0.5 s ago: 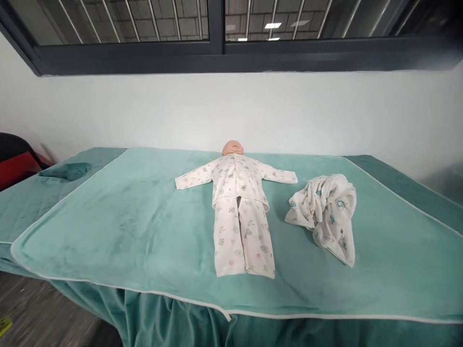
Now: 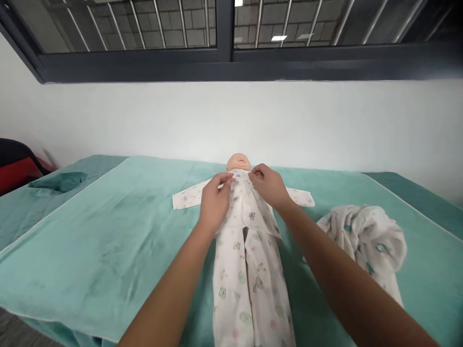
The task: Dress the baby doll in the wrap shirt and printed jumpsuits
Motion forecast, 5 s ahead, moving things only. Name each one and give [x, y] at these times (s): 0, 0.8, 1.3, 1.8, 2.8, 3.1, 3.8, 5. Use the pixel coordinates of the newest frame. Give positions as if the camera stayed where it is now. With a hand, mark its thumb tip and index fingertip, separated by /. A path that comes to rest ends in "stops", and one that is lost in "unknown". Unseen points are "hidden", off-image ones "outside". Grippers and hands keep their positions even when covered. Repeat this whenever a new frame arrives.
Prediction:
white baby shirt with pale animal print: [243, 202] [244, 209] [245, 212] [245, 211] [244, 209] [245, 210] [242, 208] [280, 205]
left hand: [231, 181]/[235, 178] [235, 174]/[244, 170] [240, 183]/[244, 182] [241, 183]/[245, 182] [244, 195]/[247, 192] [244, 196]/[245, 196] [239, 183]/[234, 190] [219, 181]/[222, 176]
right hand: [250, 174]/[252, 180] [248, 170]/[249, 176] [250, 184]/[247, 182] [247, 186]/[246, 185] [259, 179]/[258, 184] [247, 194]/[247, 194] [251, 186]/[259, 197] [257, 182]/[253, 176]

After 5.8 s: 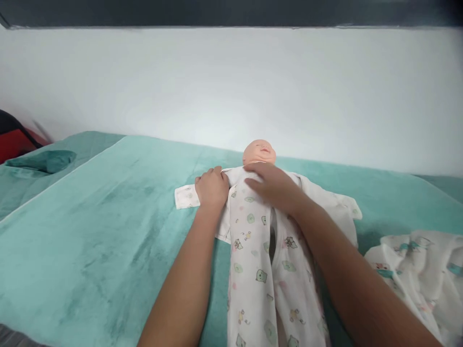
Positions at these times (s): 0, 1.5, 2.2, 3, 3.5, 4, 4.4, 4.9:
baby doll with white cloth body: [262, 189] [268, 182] [265, 182] [241, 179] [250, 182] stops
white baby shirt with pale animal print: [221, 207] [225, 210] [314, 220] [303, 211] [317, 222] stops
white baby pants with pale animal print: [272, 268] [272, 268] [272, 268] [272, 268] [272, 268] [261, 266] [265, 293] [267, 298]
left hand: [221, 173]/[222, 177] [213, 182]/[221, 171] [305, 186]/[300, 185] [279, 164]/[283, 161] [255, 173]/[251, 166] [255, 175]/[246, 190] [236, 200]/[229, 208] [237, 242]/[230, 240]
right hand: [252, 177]/[247, 170] [286, 169]/[278, 165] [307, 178]/[305, 170] [340, 174]/[343, 165] [267, 179]/[269, 178] [270, 182]/[285, 188] [279, 192]/[292, 202] [287, 240]/[306, 251]

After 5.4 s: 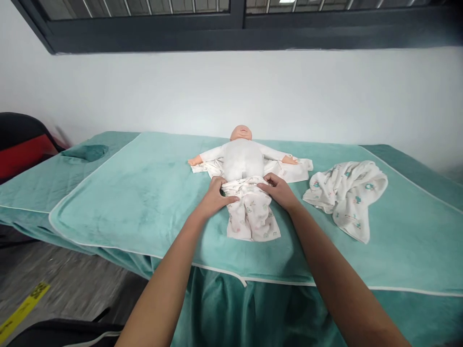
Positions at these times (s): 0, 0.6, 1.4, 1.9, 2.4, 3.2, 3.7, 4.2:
baby doll with white cloth body: [242, 164] [242, 164] [242, 164] [242, 164] [242, 164] [243, 166] [226, 150] [178, 154]
white baby pants with pale animal print: [250, 210] [247, 216] [254, 231] [248, 260] [276, 206] [210, 207] stops
left hand: [239, 199]/[230, 188] [230, 220]/[232, 197] [242, 235]/[242, 216] [226, 304]/[244, 265] [259, 133]/[230, 98] [231, 181]/[227, 174] [213, 138]/[218, 148] [165, 149]/[169, 158]
right hand: [258, 186]/[265, 186] [257, 246]/[264, 200] [264, 238]/[271, 235] [284, 264]/[279, 237] unknown

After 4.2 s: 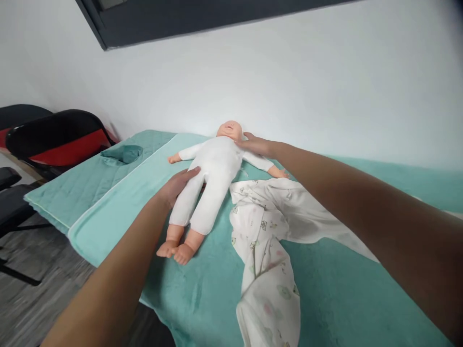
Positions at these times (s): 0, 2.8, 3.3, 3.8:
right hand: [234, 141]/[237, 141] outside outside outside

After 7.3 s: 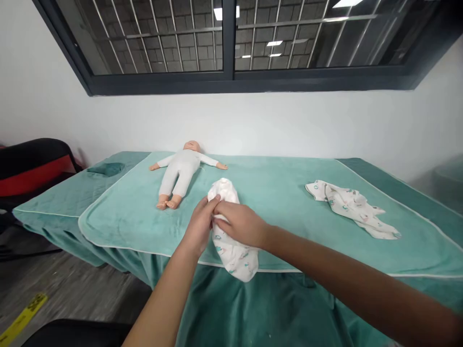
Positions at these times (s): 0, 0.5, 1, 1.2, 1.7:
white wrap shirt with teal print: [233, 234] [243, 235] [253, 200] [261, 203] [261, 197]
left hand: [221, 197]/[222, 201] [236, 201]/[241, 204] [217, 186]/[229, 175] [216, 182]/[226, 173] [212, 172]/[212, 169]
right hand: [218, 218]/[217, 218] [245, 198]/[247, 198] [284, 190]/[279, 184] [290, 182]/[283, 175] [303, 177]/[300, 175]

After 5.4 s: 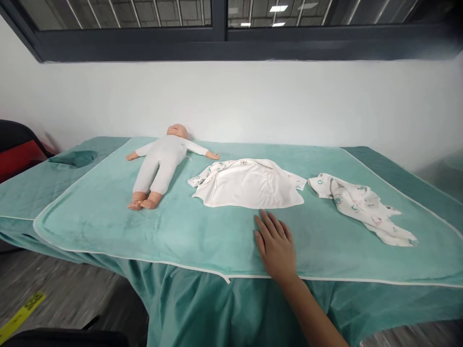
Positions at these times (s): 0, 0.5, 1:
right hand: [258, 233]/[255, 217] [263, 232]/[260, 217] [300, 182]/[303, 178]

